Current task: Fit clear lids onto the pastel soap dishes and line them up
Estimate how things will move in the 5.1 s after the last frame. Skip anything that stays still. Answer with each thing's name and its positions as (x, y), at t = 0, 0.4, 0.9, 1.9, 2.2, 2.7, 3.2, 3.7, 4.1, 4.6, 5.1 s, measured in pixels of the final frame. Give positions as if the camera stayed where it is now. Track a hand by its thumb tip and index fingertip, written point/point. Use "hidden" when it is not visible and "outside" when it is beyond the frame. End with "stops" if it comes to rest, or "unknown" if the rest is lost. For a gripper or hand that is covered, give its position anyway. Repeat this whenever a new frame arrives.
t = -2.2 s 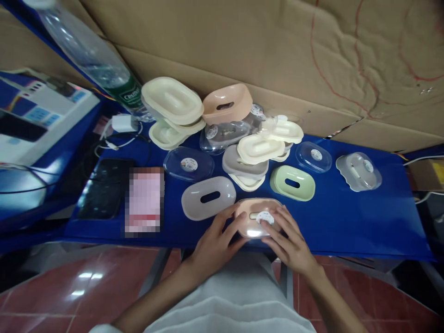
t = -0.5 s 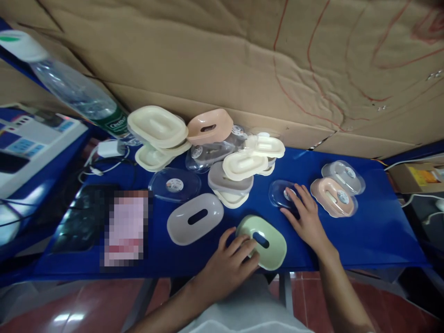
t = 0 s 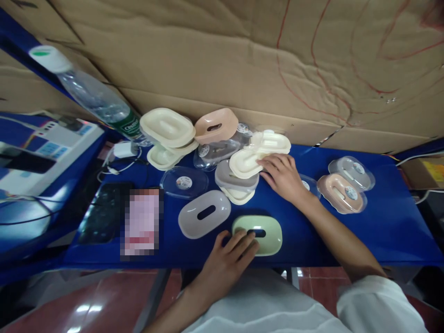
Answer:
green slotted soap dish: (257, 235) (259, 245) (259, 227) (266, 221) (265, 223) (300, 178) stops
clear lid with sticker: (310, 186) (310, 186) (310, 186) (269, 220) (267, 221) (300, 177) stops
cream soap dish base: (250, 162) (267, 208) hidden hidden hidden hidden hidden hidden hidden hidden hidden
lavender slotted soap dish: (205, 214) (205, 214) (205, 214) (205, 214) (205, 214) (207, 212) (217, 219) (206, 211) (196, 213) (205, 207) (241, 182)
lavender slotted soap dish: (236, 176) (236, 176) (236, 176) (236, 176) (236, 176) (236, 176) (243, 179) (276, 207) (234, 180) (251, 208) (261, 217)
cream soap dish base: (239, 194) (239, 194) (239, 194) (239, 194) (239, 194) (239, 194) (239, 194) (239, 194) (239, 194) (249, 220) (258, 230)
left hand: (249, 253)/(259, 245) (246, 263)/(253, 259) (257, 251)/(263, 240) (253, 238)/(249, 202) (257, 242)/(255, 209) (207, 235)/(210, 220) (210, 240)/(218, 228) (204, 235)/(208, 223) (197, 236)/(198, 225) (208, 229)/(211, 216) (214, 209)/(229, 194)
right hand: (262, 173)/(257, 162) (282, 235)/(273, 232) (275, 247)/(270, 229) (273, 243)/(265, 225) (269, 242)/(261, 226) (276, 204)/(275, 181) (255, 199)/(245, 188) (282, 232)/(277, 220) (233, 200)/(230, 188) (264, 229)/(253, 217) (267, 239)/(261, 228)

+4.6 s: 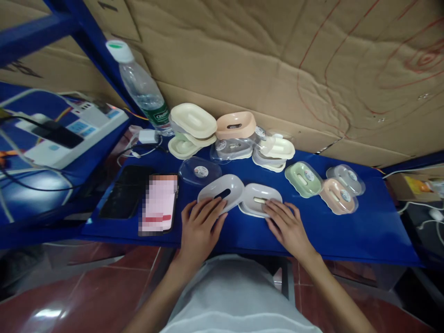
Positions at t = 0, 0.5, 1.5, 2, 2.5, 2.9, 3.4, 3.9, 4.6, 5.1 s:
lavender slotted soap dish: (221, 193) (254, 175) stops
lavender slotted soap dish: (261, 200) (269, 208) (254, 207) (251, 206) (251, 206) (251, 206) (251, 206) (252, 205) (251, 208) (275, 214)
cream soap dish base: (258, 210) (265, 219) hidden hidden hidden hidden hidden hidden hidden hidden
clear lid with sticker: (201, 171) (201, 171) (201, 171) (211, 180) (212, 182) (211, 188) (220, 179) (252, 203) (252, 207) (276, 213)
left hand: (223, 213)/(228, 201) (230, 195)/(244, 183) (236, 224)/(250, 214) (215, 193)/(223, 181) (213, 194)/(217, 183) (210, 204)/(216, 187) (214, 193)/(215, 175) (250, 221)/(257, 209) (244, 224)/(247, 203) (252, 218)/(259, 199)
right hand: (270, 219)/(262, 207) (273, 228)/(269, 217) (264, 229)/(258, 218) unknown

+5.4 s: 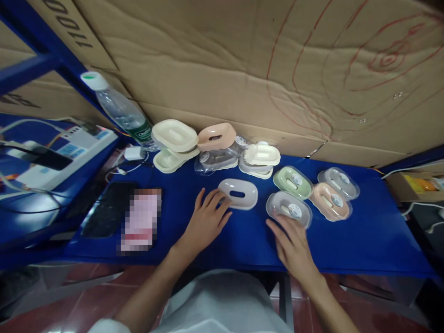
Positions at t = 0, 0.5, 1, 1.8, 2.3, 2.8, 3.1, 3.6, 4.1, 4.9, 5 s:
lavender slotted soap dish: (237, 194) (219, 209) (219, 205) (202, 199) (222, 209) (216, 210) (209, 205) (207, 203) (207, 206) (204, 209) (204, 207)
lavender slotted soap dish: (289, 210) (295, 203) stops
clear lid with sticker: (290, 208) (296, 201) stops
cream soap dish base: (262, 154) (261, 154) (253, 188) (233, 210) hidden hidden hidden hidden hidden hidden hidden
lavender slotted soap dish: (255, 166) (255, 166) (255, 166) (255, 166) (255, 166) (256, 170) (251, 190) stops
cream soap dish base: (262, 175) (262, 175) (262, 175) (262, 175) (262, 175) (254, 181) (250, 205) (259, 207) stops
clear lid with sticker: (241, 143) (241, 143) (241, 143) (241, 143) (241, 143) (241, 143) (241, 143) (241, 153) (218, 188) (199, 206) (200, 205)
left hand: (229, 210)/(232, 203) (209, 223)/(212, 219) (211, 220)/(214, 207) (194, 217)/(193, 213) (211, 226)/(214, 220) (206, 224)/(207, 221) (201, 221)/(202, 217) (199, 219)/(199, 215) (199, 221)/(199, 218) (198, 225)/(197, 208) (198, 223)/(196, 208)
right hand: (278, 233)/(265, 219) (271, 176)/(262, 156) (253, 206)/(246, 196) (236, 233)/(233, 218) (244, 227)/(231, 213) (260, 179)/(257, 172) (254, 207)/(249, 199) (237, 165)/(246, 144) (242, 211)/(239, 184) (222, 226)/(213, 203) (222, 225)/(212, 204)

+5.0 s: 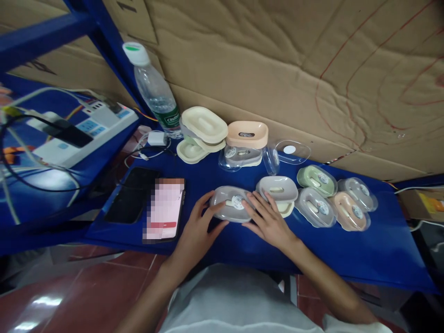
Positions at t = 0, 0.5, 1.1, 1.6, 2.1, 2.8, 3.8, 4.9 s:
lavender slotted soap dish: (232, 205) (228, 210) (227, 211) (227, 217) (239, 230) (247, 227) (246, 230) (326, 219)
lavender slotted soap dish: (277, 190) (277, 190) (277, 190) (277, 190) (277, 190) (277, 190) (277, 190) (269, 190)
clear lid with sticker: (234, 203) (228, 210) (225, 211) (226, 219) (240, 233) (249, 226) (247, 228) (327, 218)
left hand: (223, 220)/(224, 205) (219, 226)/(220, 209) (220, 224)/(219, 210) (219, 226)/(214, 204) (226, 238)/(224, 219) (229, 242)/(233, 219) (231, 245)/(239, 220) (256, 216)/(266, 204)
right hand: (244, 224)/(240, 203) (248, 227)/(237, 209) (248, 226)/(232, 215) (238, 228)/(229, 212) (246, 240)/(244, 224) (256, 240)/(257, 217) (257, 241)/(255, 221) (317, 238)/(328, 224)

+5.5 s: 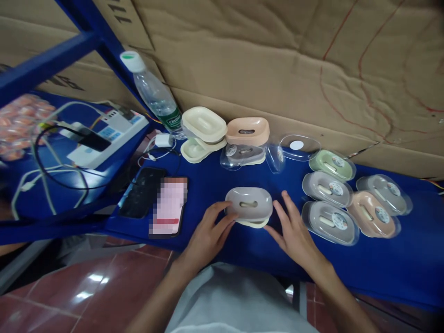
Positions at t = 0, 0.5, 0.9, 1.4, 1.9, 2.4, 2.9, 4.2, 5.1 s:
lavender slotted soap dish: (249, 203) (248, 207) (249, 206) (249, 215) (248, 216) (249, 218) (250, 219) (284, 171) (284, 171)
clear lid with sticker: (298, 147) (298, 147) (294, 155) (255, 210) (250, 214) (250, 215) (251, 217) (285, 170) (285, 170)
clear lid with sticker: (275, 156) (275, 156) (275, 156) (275, 156) (275, 156) (275, 156) (275, 156) (242, 221) (232, 227)
peach slotted soap dish: (247, 131) (247, 131) (247, 131) (247, 131) (247, 131) (247, 131) (247, 131) (251, 130) (254, 190)
left hand: (228, 221)/(237, 214) (234, 219)/(237, 208) (233, 219)/(236, 211) (236, 227)/(235, 202) (237, 230)/(237, 203) (237, 234)/(240, 205) (236, 236)/(239, 206) (231, 236)/(245, 217) (225, 244)/(229, 218)
right hand: (271, 222)/(273, 200) (280, 209)/(267, 193) (302, 150)/(310, 149) (260, 233)/(254, 223) (261, 238)/(244, 233) (251, 238)/(244, 218) (251, 240)/(242, 221) (253, 142)/(257, 136) (259, 207)/(255, 200)

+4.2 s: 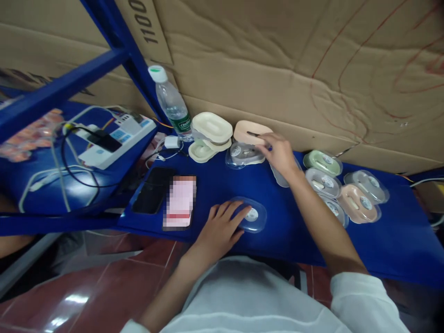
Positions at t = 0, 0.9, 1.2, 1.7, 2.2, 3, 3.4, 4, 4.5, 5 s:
clear lid with sticker: (247, 215) (237, 220) (237, 215) (219, 217) (222, 199) (225, 188) (238, 194) (245, 201) (247, 211) (246, 213)
peach slotted soap dish: (253, 133) (257, 185) (254, 185) (254, 185) (254, 185) (261, 196) (254, 226) (250, 212) (247, 212) (246, 214)
cream soap dish base: (212, 127) (212, 127) (211, 128) (237, 205) (263, 198) (257, 224) hidden hidden hidden hidden
left hand: (238, 227)/(250, 209) (233, 235)/(236, 210) (235, 232)/(232, 206) (217, 245)/(202, 208) (224, 216)/(214, 195) (223, 201)/(219, 183) (235, 208)/(231, 189) (247, 214)/(246, 194) (244, 229)/(250, 206) (238, 232)/(248, 212)
right hand: (256, 143)/(258, 138) (263, 199)/(259, 194) (217, 146)/(218, 136) (255, 230)/(246, 222) (280, 226)/(272, 213) (279, 218)/(268, 206) (274, 239)/(262, 235) (258, 230)/(247, 219) (263, 232)/(256, 216) (267, 229)/(252, 223)

